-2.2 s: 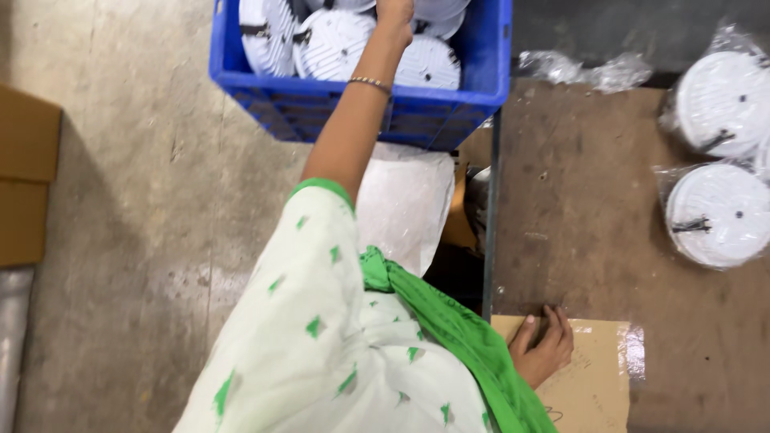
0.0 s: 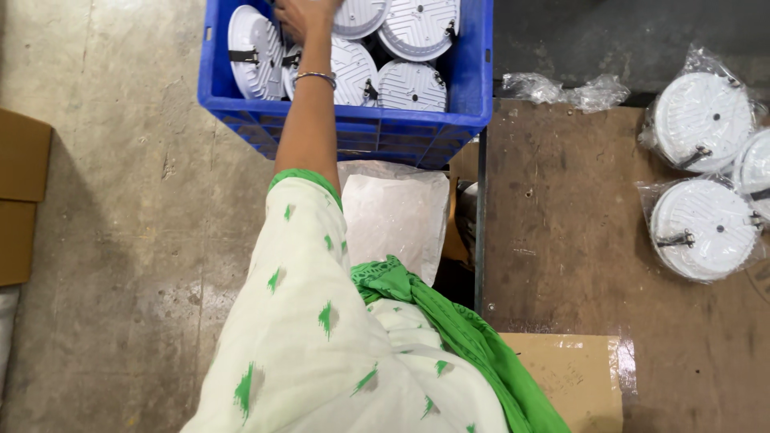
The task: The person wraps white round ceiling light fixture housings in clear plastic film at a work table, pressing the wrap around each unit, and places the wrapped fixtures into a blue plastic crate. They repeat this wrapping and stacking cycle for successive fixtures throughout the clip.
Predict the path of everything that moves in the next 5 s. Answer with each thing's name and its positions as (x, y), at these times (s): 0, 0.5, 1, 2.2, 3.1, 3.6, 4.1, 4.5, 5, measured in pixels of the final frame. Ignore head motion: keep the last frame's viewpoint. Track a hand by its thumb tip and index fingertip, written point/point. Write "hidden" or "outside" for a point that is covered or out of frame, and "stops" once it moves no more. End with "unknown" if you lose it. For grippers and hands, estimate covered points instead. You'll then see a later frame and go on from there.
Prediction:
white round light housing with black clips: hidden hidden (473, 97) (580, 399) stops
clear plastic bag: hidden hidden hidden hidden hidden (406, 197) (502, 325) (506, 317) outside
left hand: outside outside (409, 82)/(412, 54) (565, 372)/(561, 318) (403, 215)/(408, 198) (428, 207)/(440, 207) (561, 259)/(559, 254) (602, 348)/(610, 344) outside/(534, 424)

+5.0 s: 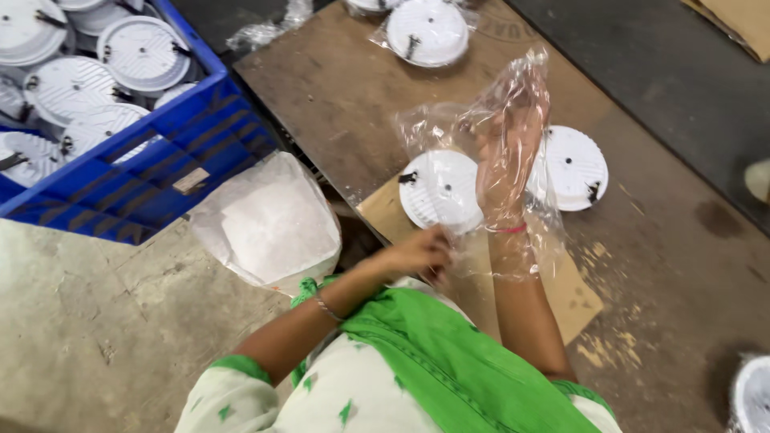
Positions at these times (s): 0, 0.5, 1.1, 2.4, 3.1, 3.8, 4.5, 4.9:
white round light housing with black clips: (442, 191) (442, 191) (442, 191) (442, 191) (443, 193) (452, 194) (434, 183) (497, 234)
clear plastic bag: (493, 162) (434, 161) (395, 133) (321, 251) (343, 157) (358, 110) (393, 147) (503, 241)
left hand: (451, 255)/(455, 241) (361, 136)/(360, 138) (303, 143)/(299, 147) (376, 244)/(376, 230) (312, 154)/(326, 140) (367, 148)/(403, 116) (457, 223)/(489, 185) (527, 344)/(578, 335)
right hand: (498, 118)/(532, 75) (479, 189)/(489, 121) (439, 205)/(433, 190) (368, 255)/(380, 237) (472, 199)/(498, 179) (488, 218)/(490, 199) (458, 225)/(465, 204) (513, 266)/(526, 250)

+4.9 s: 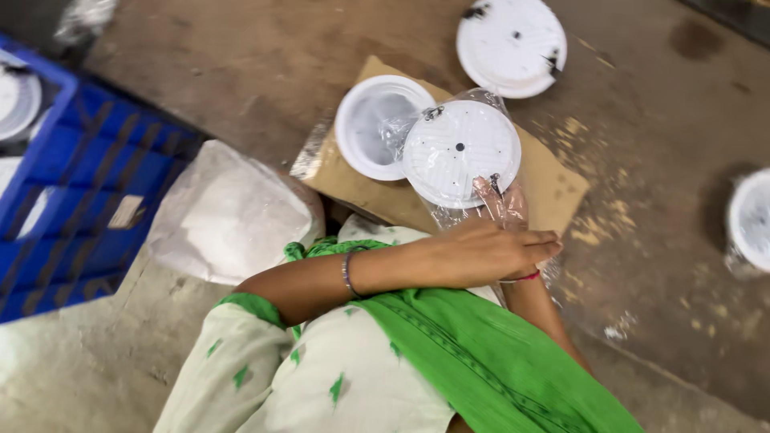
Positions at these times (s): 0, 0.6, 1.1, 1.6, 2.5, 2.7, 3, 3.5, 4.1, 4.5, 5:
white round light housing with black clips: (461, 153) (504, 166) (516, 172) (485, 224) (492, 235) (493, 240) (500, 245) (511, 249) (510, 247) (515, 248) (510, 245)
clear plastic bag: (467, 162) (506, 182) (523, 173) (510, 192) (497, 215) (497, 216) (504, 233) (519, 236) (520, 237) (524, 237) (519, 233)
left hand: (518, 264)/(566, 240) (465, 225)/(522, 191) (506, 198)/(531, 193) (473, 144)/(484, 152) (486, 159)/(505, 175) (492, 174)/(504, 177) (501, 203)/(523, 202) (507, 268)/(533, 215) (520, 209)/(534, 201) (502, 234)/(525, 211) (506, 218)/(506, 201)
right hand: (486, 184)/(495, 160) (512, 208)/(515, 193) (586, 236)/(582, 219) (538, 207)/(529, 191) (520, 222)/(514, 202) (515, 218)/(519, 216) (515, 223)/(518, 212) (527, 214)/(519, 206) (536, 226)/(524, 202) (539, 226)/(525, 205) (527, 225)/(520, 191)

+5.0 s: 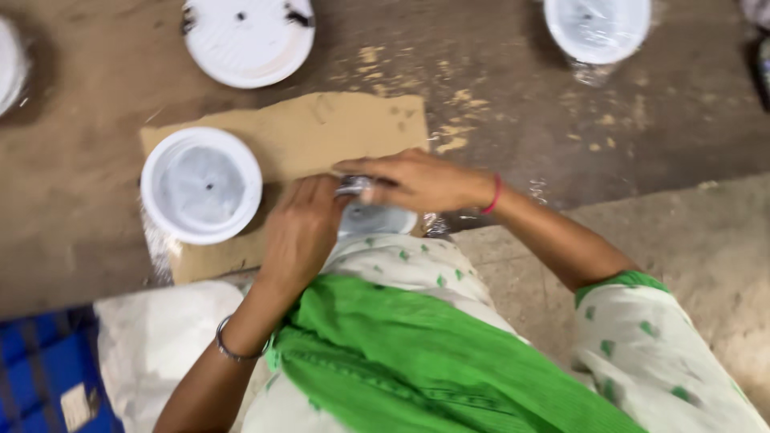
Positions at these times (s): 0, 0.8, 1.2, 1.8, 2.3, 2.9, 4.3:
white round light housing with black clips: (375, 214) (369, 137) (607, 15) (594, 17) (582, 19) stops
white round light housing with black clips: (201, 185) (201, 185) (201, 185) (201, 185) (201, 185) (183, 169) (136, 218)
clear plastic bag: (369, 203) (364, 131) (609, 18) (595, 19) (583, 19) stops
left hand: (348, 199)/(336, 185) (377, 196)/(405, 166) (323, 194)/(302, 143) (164, 242)/(123, 226) (203, 253)/(163, 238) (135, 361)/(109, 361) (228, 336)/(223, 336)
right hand: (369, 191)/(344, 166) (439, 122)/(411, 123) (635, 11)/outside unknown

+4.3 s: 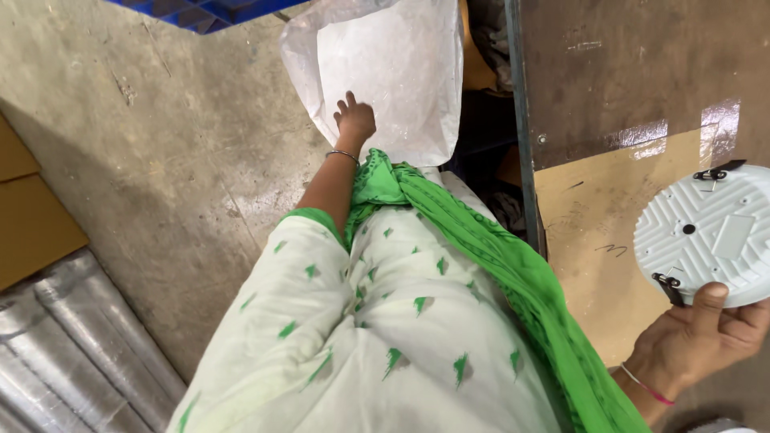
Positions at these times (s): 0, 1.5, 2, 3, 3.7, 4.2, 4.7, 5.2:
white round light housing with black clips: (706, 236) (663, 222) (666, 230) (712, 279) stops
clear plastic bag: hidden outside (633, 27) (670, 227) (660, 179) (680, 154) (675, 184) (656, 175)
left hand: (370, 121)/(365, 110) outside (591, 30)/(607, 14) (677, 195)/(729, 176) (754, 81)/(724, 91) (737, 254)/(747, 256) (683, 50)/outside (633, 120)/(636, 99)
right hand: (717, 289)/(747, 271) (686, 280)/(683, 258) (680, 289)/(682, 273) (696, 260)/outside outside/(767, 221) (607, 211)/(622, 174) (621, 203)/(673, 163) (619, 173)/(693, 137)

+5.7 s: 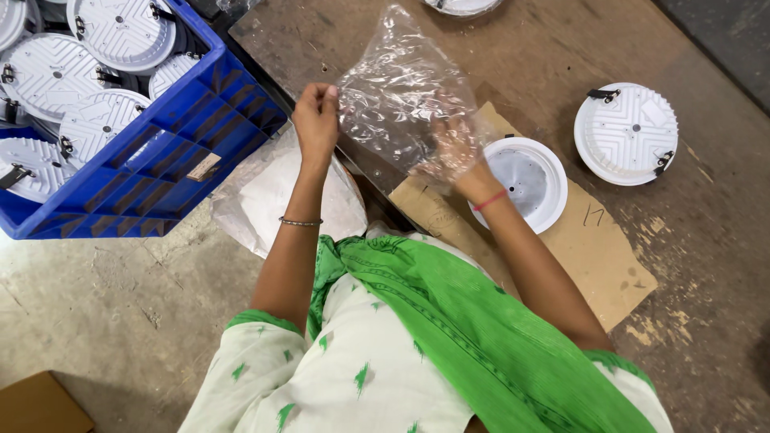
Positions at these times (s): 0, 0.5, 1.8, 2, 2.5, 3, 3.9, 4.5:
white round light housing with black clips: (521, 185) (521, 185) (546, 192) (529, 215) (539, 211) (533, 223) (522, 217) (535, 213)
clear plastic bag: (407, 102) (391, 108) (418, 128) (441, 132) (530, 138) (516, 184) (517, 220) (537, 212)
left hand: (331, 85)/(331, 92) (361, 100)/(357, 74) (486, 129)/(494, 117) (519, 164)/(526, 152) (567, 262)/(578, 252) (564, 271)/(583, 257) (493, 286)/(535, 243) (517, 246)/(554, 235)
right hand: (411, 175)/(432, 102) (416, 174)/(427, 111) (558, 229)/(560, 215) (551, 238)/(546, 221) (557, 252)/(558, 232) (551, 267)/(559, 242) (556, 240)/(555, 227) (606, 289)/(598, 270)

